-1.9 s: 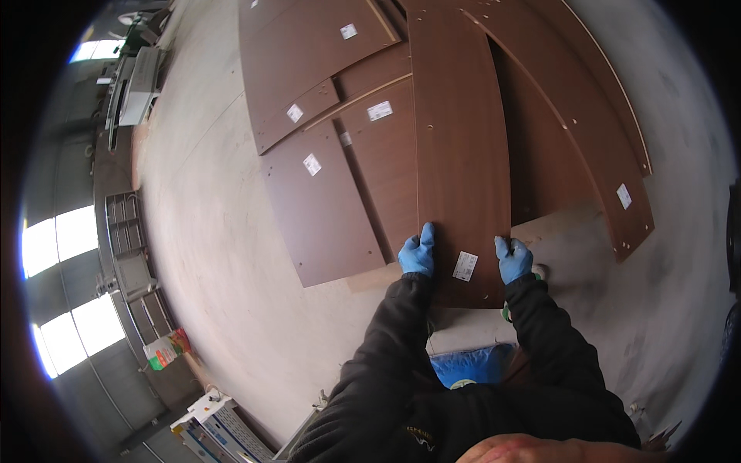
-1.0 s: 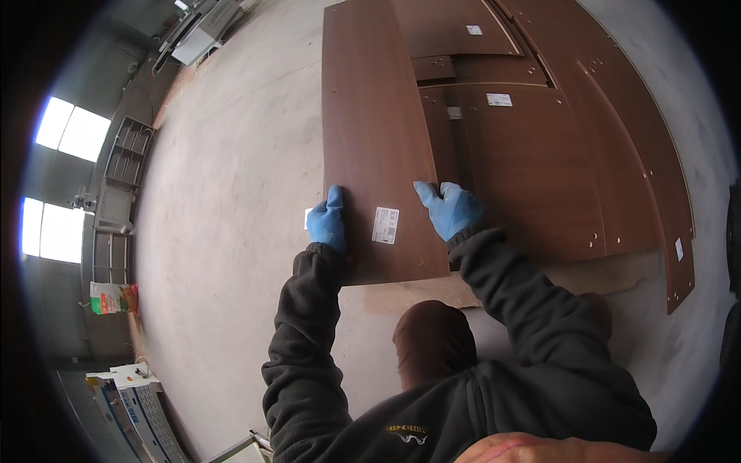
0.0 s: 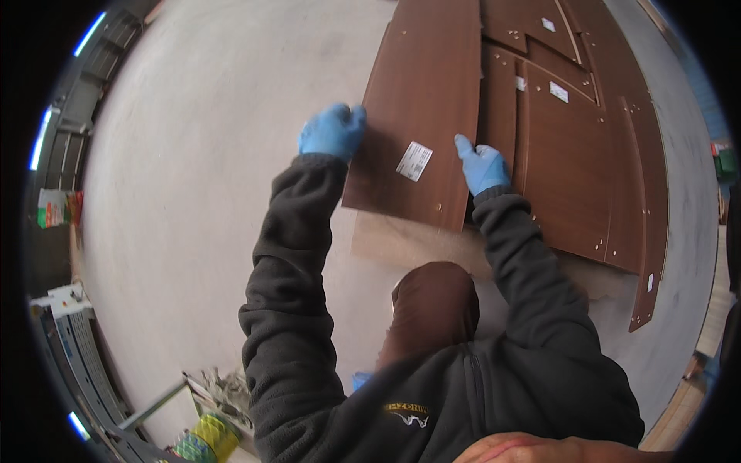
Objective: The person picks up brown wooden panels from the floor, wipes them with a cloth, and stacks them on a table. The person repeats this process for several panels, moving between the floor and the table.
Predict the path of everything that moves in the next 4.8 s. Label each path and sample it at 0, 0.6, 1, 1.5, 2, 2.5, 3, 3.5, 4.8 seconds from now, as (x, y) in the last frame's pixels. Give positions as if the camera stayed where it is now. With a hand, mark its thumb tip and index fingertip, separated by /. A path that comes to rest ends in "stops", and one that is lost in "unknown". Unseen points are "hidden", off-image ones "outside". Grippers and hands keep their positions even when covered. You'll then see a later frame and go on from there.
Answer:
long brown wooden panel with white label: (431, 81) (433, 86) (428, 92) (433, 88) (433, 76) (437, 77) (454, 80) stops
left hand: (357, 109)/(347, 127) (368, 214)/(340, 181) (361, 208)/(347, 178) (357, 206)/(350, 180) (356, 188)/(348, 168) (338, 151)/(341, 136) (407, 40)/(392, 35) (405, 44)/(392, 37) (402, 44)/(387, 35)
right hand: (458, 137)/(467, 161) (472, 163)/(485, 170) (440, 240)/(441, 173) (435, 231)/(436, 182) (446, 188)/(475, 144) (447, 178)/(470, 137) (462, 117)/(490, 93) (462, 118)/(487, 91) (459, 118)/(484, 90)

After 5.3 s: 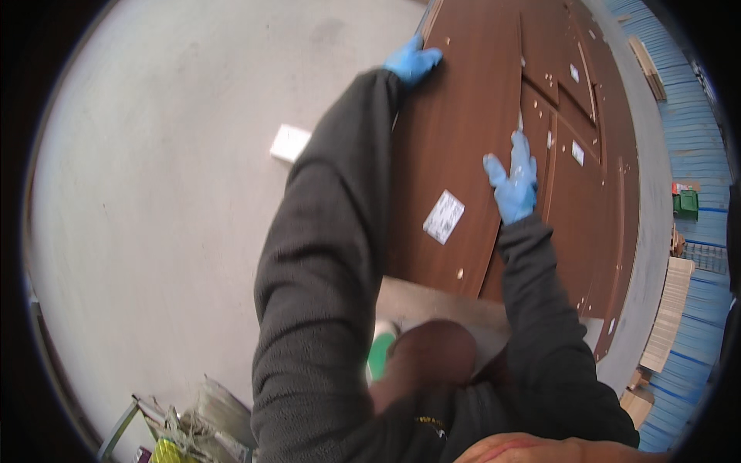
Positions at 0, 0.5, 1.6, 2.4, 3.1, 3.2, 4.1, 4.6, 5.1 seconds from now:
long brown wooden panel with white label: (467, 106) (465, 117) (464, 128) (462, 100) (473, 90) stops
long brown wooden panel with white label: (629, 231) (629, 231) (629, 231) (629, 231) (629, 231) (629, 231) (611, 265) (610, 263) (617, 250)
left hand: (438, 52)/(422, 39) (337, 204)/(357, 182) (350, 259)/(351, 210) (344, 266)/(353, 221) (312, 286)/(286, 240) (359, 334)/(308, 283) (580, 340)/(572, 333) (588, 340)/(582, 332) (602, 328)/(593, 314)
right hand: (485, 160)/(515, 135) (488, 151)/(514, 130) (488, 152)/(513, 131) (477, 163)/(507, 139) (502, 172)/(526, 147) (557, 212)/(576, 192) (595, 356)/(587, 348) (591, 364)/(578, 360) (590, 338)/(582, 335)

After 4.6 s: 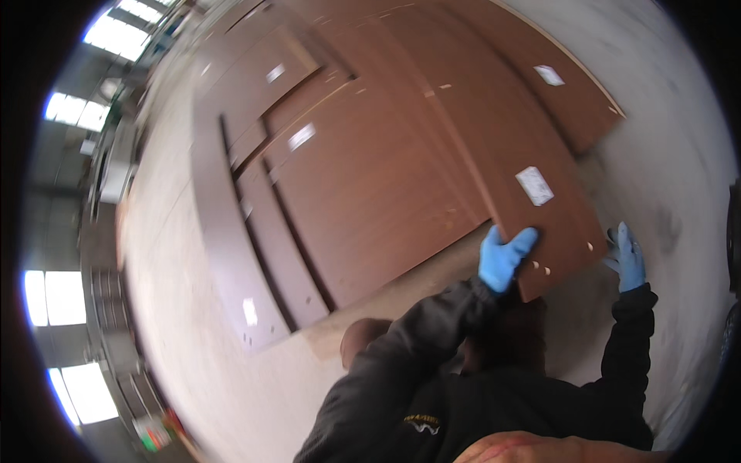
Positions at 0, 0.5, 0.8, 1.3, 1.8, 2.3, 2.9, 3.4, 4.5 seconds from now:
long brown wooden panel with white label: (480, 110) (422, 117) (321, 151) (271, 184) (285, 192) (294, 205) (299, 205) (303, 205) (277, 164)
left hand: (530, 231)/(529, 220) (444, 247)/(448, 227) (334, 273)/(344, 251) (280, 280)/(284, 276) (241, 309)/(229, 309) (241, 309)/(235, 303) stops
right hand: (618, 224)/(608, 228) (540, 222)/(529, 226) (434, 226)/(442, 243) (351, 239)/(370, 251) (346, 269)/(368, 246) (368, 308)/(331, 274) (368, 302)/(326, 276) stops

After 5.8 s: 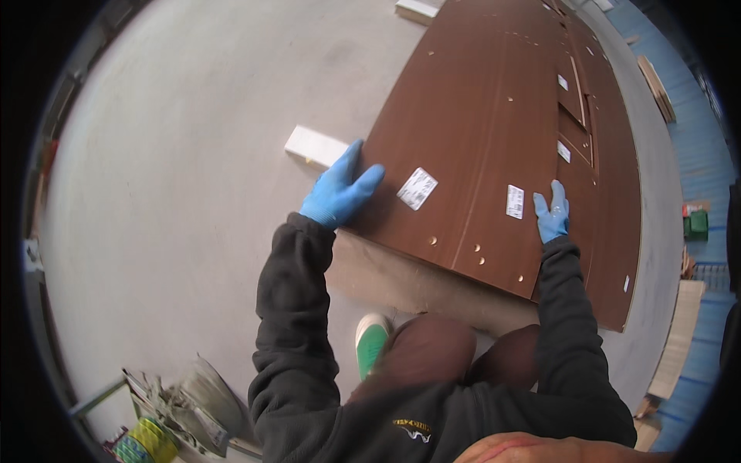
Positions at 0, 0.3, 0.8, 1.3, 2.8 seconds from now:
left hand: (374, 169)/(362, 147) (298, 206)/(318, 186) (349, 234)/(343, 201) (349, 231)/(347, 197) (348, 228)/(339, 195)
right hand: (536, 197)/(554, 183) (549, 195)/(561, 181) (512, 187)/(525, 155) (383, 242)/(386, 177) (383, 234)/(389, 173)

